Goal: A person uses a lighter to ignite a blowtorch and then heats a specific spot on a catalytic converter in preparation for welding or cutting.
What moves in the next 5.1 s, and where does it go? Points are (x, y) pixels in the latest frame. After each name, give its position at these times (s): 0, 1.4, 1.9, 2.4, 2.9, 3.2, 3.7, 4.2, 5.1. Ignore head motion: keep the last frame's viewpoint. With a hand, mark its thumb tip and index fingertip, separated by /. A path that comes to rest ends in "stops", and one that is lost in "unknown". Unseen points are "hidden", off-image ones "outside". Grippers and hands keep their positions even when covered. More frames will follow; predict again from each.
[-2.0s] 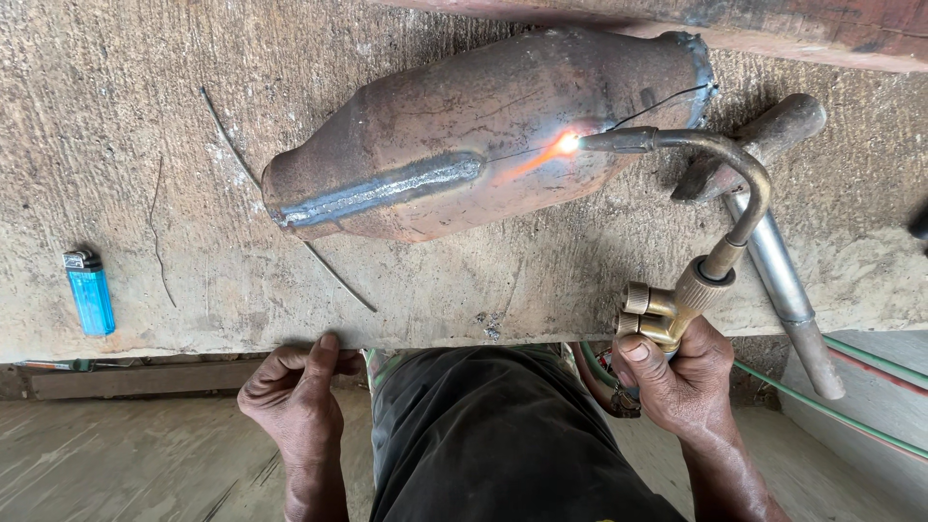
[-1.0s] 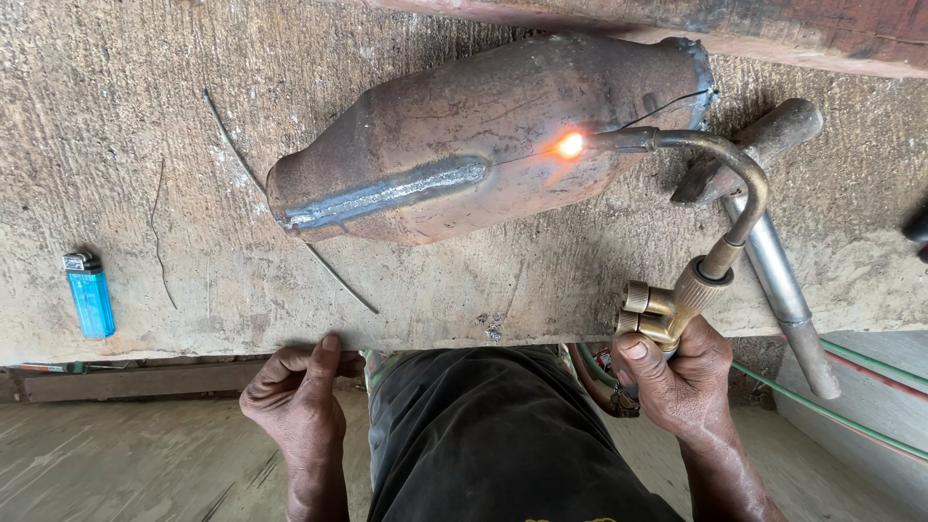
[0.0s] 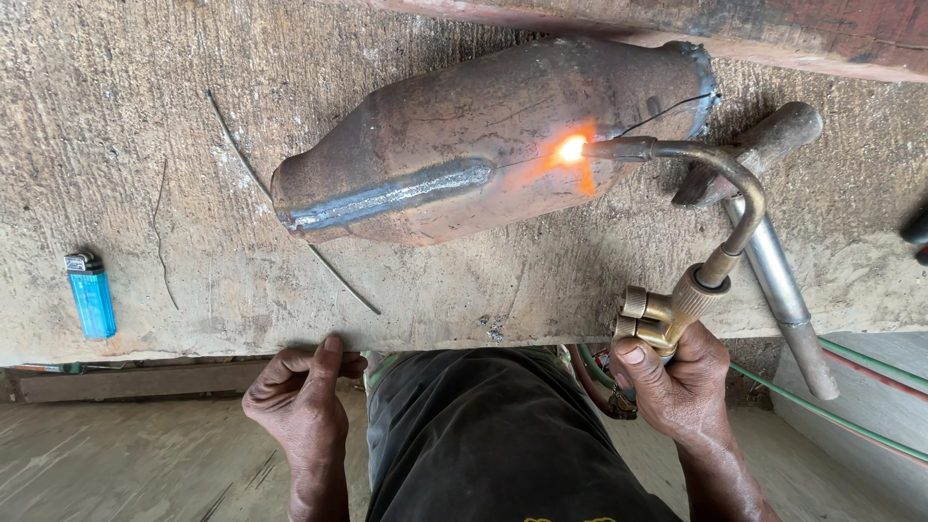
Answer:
right hand: (629, 352)/(631, 325) (625, 349)/(626, 312) (623, 353)/(623, 319) (621, 352)/(620, 334) (618, 351)/(619, 335) (617, 352)/(618, 322) (616, 352)/(616, 328) (615, 353)/(618, 319) (612, 352)/(610, 327)

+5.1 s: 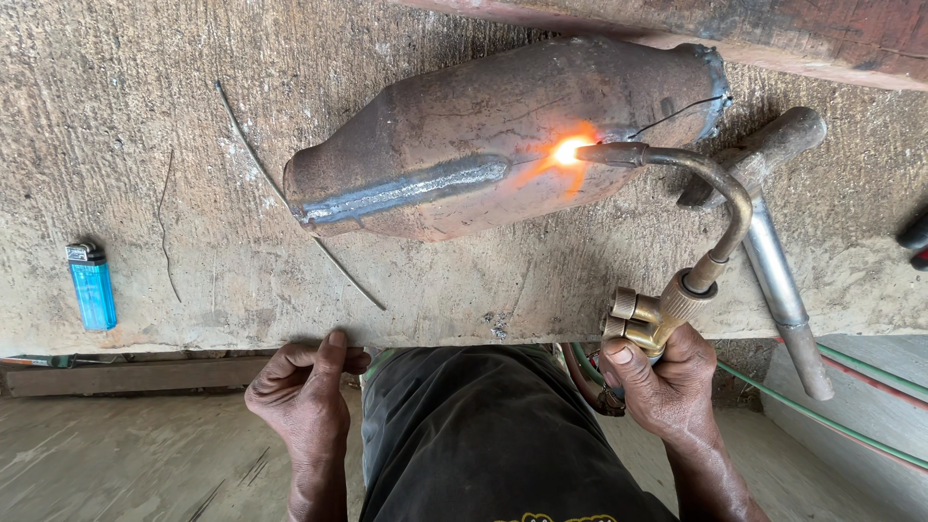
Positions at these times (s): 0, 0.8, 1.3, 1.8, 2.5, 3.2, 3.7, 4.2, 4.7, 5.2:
right hand: (617, 350)/(614, 326) (615, 352)/(614, 325) (613, 351)/(613, 319) (613, 353)/(605, 352) (611, 352)/(606, 348) (610, 353)/(608, 321) (608, 351)/(606, 339) (607, 352)/(604, 341) (606, 352)/(607, 349) (605, 352)/(605, 329)

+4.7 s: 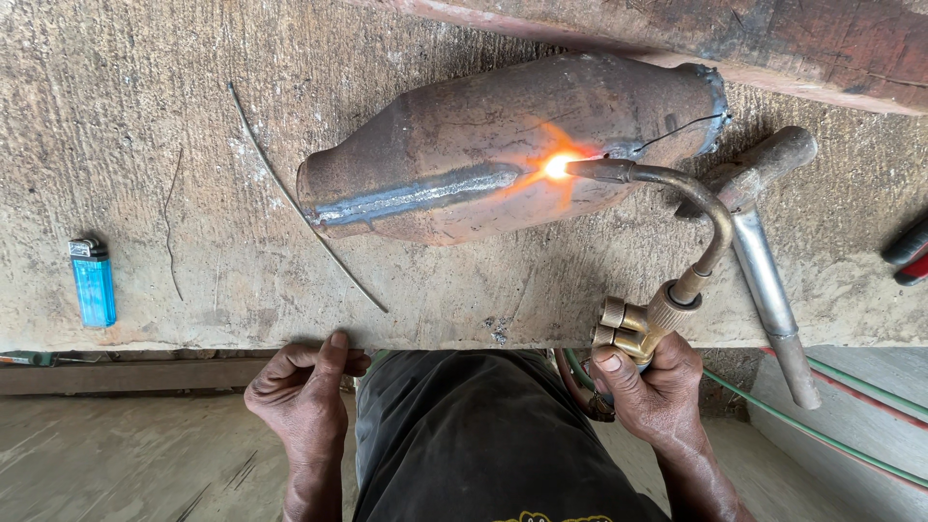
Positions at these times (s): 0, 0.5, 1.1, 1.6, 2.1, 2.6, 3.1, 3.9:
right hand: (606, 358)/(606, 355) (605, 358)/(604, 335) (605, 356)/(611, 374) (603, 360)/(613, 379) (603, 359)/(613, 371) (600, 358)/(603, 356) (601, 362)/(616, 372) (599, 360)/(604, 369)

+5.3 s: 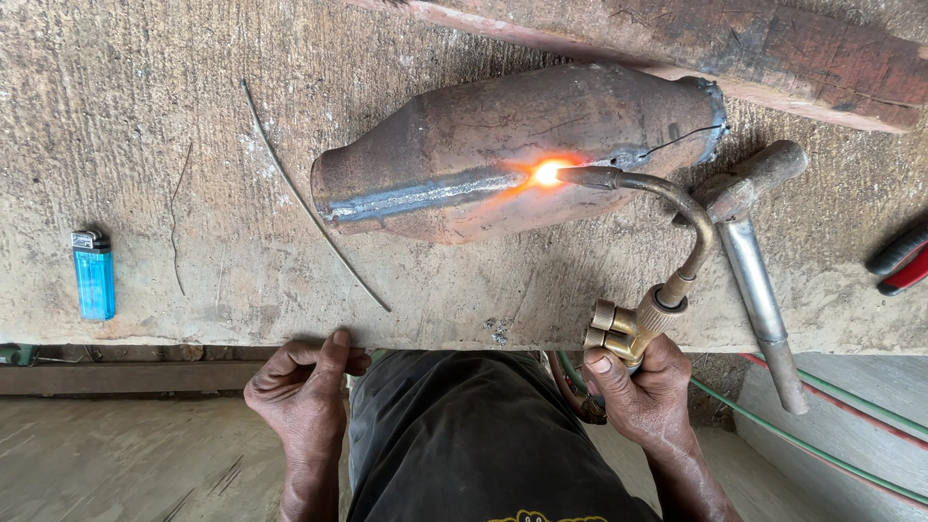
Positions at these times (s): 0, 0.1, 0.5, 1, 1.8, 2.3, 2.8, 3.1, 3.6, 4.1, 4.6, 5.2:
right hand: (597, 359)/(603, 373) (596, 360)/(599, 364) (595, 362)/(603, 376) (596, 364)/(594, 338) (593, 361)/(591, 354) (592, 364)/(592, 349) (592, 364)/(599, 371) (591, 361)/(597, 368) (589, 362)/(596, 369) (590, 362)/(587, 360) (589, 364)/(591, 367) (586, 362)/(591, 378)

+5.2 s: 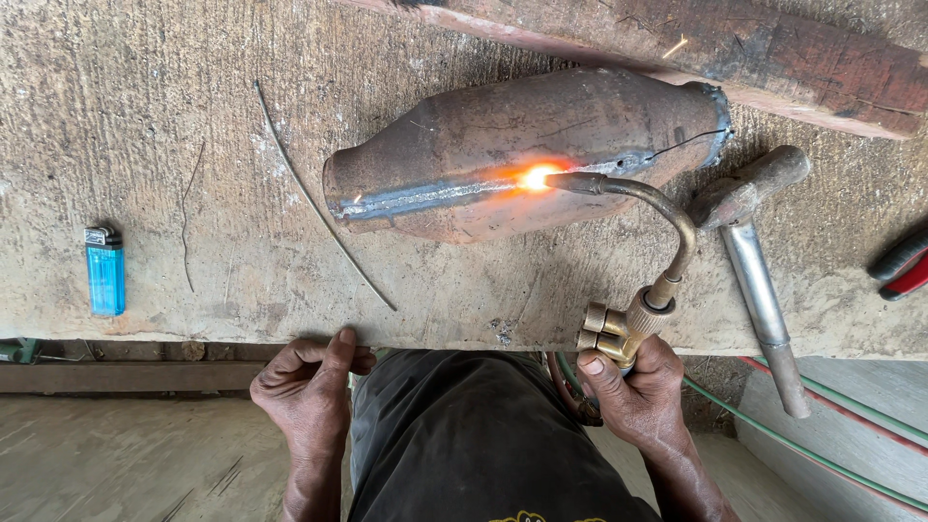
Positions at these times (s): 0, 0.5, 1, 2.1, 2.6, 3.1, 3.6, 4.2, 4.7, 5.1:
brass gas welding torch: (647, 312) (646, 312) (742, 348) (866, 382) (805, 278) (742, 263) (729, 275) (724, 282) (730, 280) (723, 283)
left hand: (351, 337)/(354, 365) (350, 337)/(354, 367) (350, 336)/(355, 371) (347, 334)/(354, 366) (349, 336)/(356, 368) (297, 329)/(335, 373) stops
right hand: (590, 363)/(595, 380) (589, 362)/(597, 388) (650, 402)/(642, 399) (753, 451)/(721, 387) (737, 359)/(691, 332) (702, 336)/(668, 325) (686, 338)/(666, 310) (674, 342)/(652, 322) (682, 338)/(662, 317) (674, 344)/(652, 319)

